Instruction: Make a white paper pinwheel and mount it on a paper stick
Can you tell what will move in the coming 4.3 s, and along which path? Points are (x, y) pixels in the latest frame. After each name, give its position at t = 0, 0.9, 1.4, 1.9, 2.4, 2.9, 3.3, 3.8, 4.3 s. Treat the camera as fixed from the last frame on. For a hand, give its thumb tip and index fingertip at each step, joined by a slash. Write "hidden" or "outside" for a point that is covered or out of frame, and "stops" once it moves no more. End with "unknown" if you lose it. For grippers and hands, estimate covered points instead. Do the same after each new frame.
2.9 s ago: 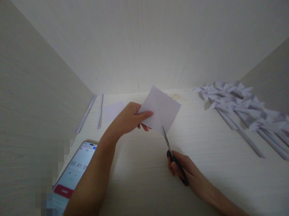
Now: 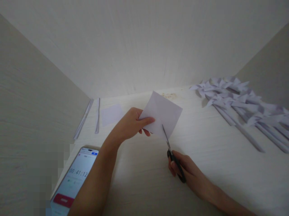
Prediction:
creased white paper square: (160, 115) (165, 118) (165, 118) (165, 118) (165, 118) (168, 116) (176, 113) (160, 104) (147, 99)
black-handled scissors: (171, 151) (172, 150) (173, 150) (172, 150) (173, 150) (174, 148) (178, 147) (170, 152) (171, 152)
left hand: (155, 120)/(152, 128) (160, 124)/(157, 132) (159, 124)/(156, 133) (159, 124)/(157, 133) (159, 124)/(156, 133) (162, 126)/(159, 129) (170, 132)/(168, 130) (155, 109)/(156, 109) (141, 101)/(142, 100)
right hand: (169, 160)/(174, 172) (171, 158)/(173, 171) (171, 158)/(173, 170) (171, 157)/(174, 171) (171, 157)/(174, 171) (172, 156)/(174, 169) (175, 156)/(173, 166) (169, 160)/(172, 172) (169, 160)/(172, 172)

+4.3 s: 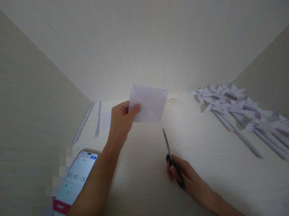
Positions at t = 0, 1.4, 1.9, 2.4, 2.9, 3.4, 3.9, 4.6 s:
creased white paper square: (148, 104) (157, 113) stops
left hand: (141, 106)/(142, 104) (149, 113)/(150, 112) (150, 114)/(151, 113) (149, 113)/(150, 112) (149, 113)/(151, 113) (152, 116)/(152, 115) stops

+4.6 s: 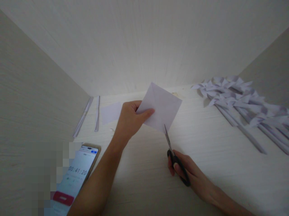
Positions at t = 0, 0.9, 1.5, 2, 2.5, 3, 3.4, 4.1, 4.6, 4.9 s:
creased white paper square: (159, 107) (159, 107) (159, 107) (159, 108) (159, 107) (159, 107) (165, 113) (167, 115) stops
left hand: (153, 111)/(153, 110) (153, 111)/(153, 110) (153, 111)/(153, 110) (153, 111)/(152, 110) (153, 111)/(152, 111) (153, 111)/(152, 110) (158, 116)/(157, 116) (161, 118)/(159, 120) stops

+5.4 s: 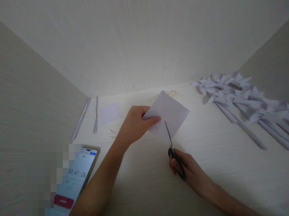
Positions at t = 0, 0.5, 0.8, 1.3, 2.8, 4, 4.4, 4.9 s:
creased white paper square: (165, 115) (174, 113) (159, 95) (143, 82) (153, 105) (157, 108) stops
left hand: (160, 118)/(158, 119) (168, 127)/(162, 127) (155, 111)/(150, 110) (138, 96)/(136, 95) (144, 100)/(142, 110) (149, 104)/(145, 114) stops
right hand: (170, 158)/(174, 169) (173, 156)/(173, 166) (170, 158)/(173, 169) (170, 159)/(173, 170) (174, 161)/(173, 169) stops

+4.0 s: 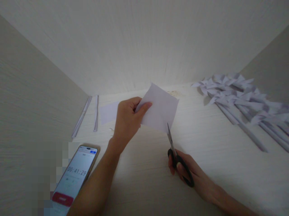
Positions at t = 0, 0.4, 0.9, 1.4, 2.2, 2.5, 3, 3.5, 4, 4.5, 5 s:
creased white paper square: (158, 108) (158, 108) (158, 108) (158, 108) (158, 108) (159, 109) (160, 108) (160, 108) (160, 108) (166, 114) (166, 114)
left hand: (150, 103)/(146, 113) (150, 103)/(146, 113) (150, 103)/(145, 114) (150, 103)/(146, 113) (150, 104)/(147, 112) (157, 115)/(153, 112) (157, 117)/(154, 114) (156, 117)/(153, 114) (157, 118)/(153, 114) (163, 123)/(159, 121) (162, 123)/(159, 121)

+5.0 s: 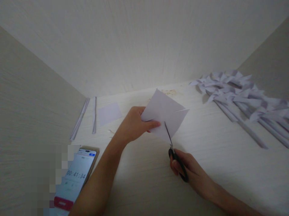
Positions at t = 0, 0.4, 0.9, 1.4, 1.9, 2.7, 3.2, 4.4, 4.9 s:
creased white paper square: (164, 114) (164, 114) (165, 116) (164, 114) (148, 103) (160, 135) (155, 134) stops
black-handled scissors: (173, 149) (173, 149) (173, 149) (171, 149) (182, 146) (190, 138) (186, 135) (188, 139) (187, 138)
left hand: (160, 123)/(157, 121) (160, 124)/(157, 122) (160, 125)/(158, 124) (159, 118)/(155, 121) (147, 107)/(146, 107) (160, 142)/(157, 137) (164, 142)/(162, 138) stops
right hand: (172, 159)/(176, 171) (171, 159)/(176, 170) (170, 158)/(175, 170) (169, 158)/(175, 170) (172, 154)/(174, 159) (174, 143)/(178, 143) (170, 142)/(175, 142) (167, 146)/(174, 145) (167, 145)/(174, 144)

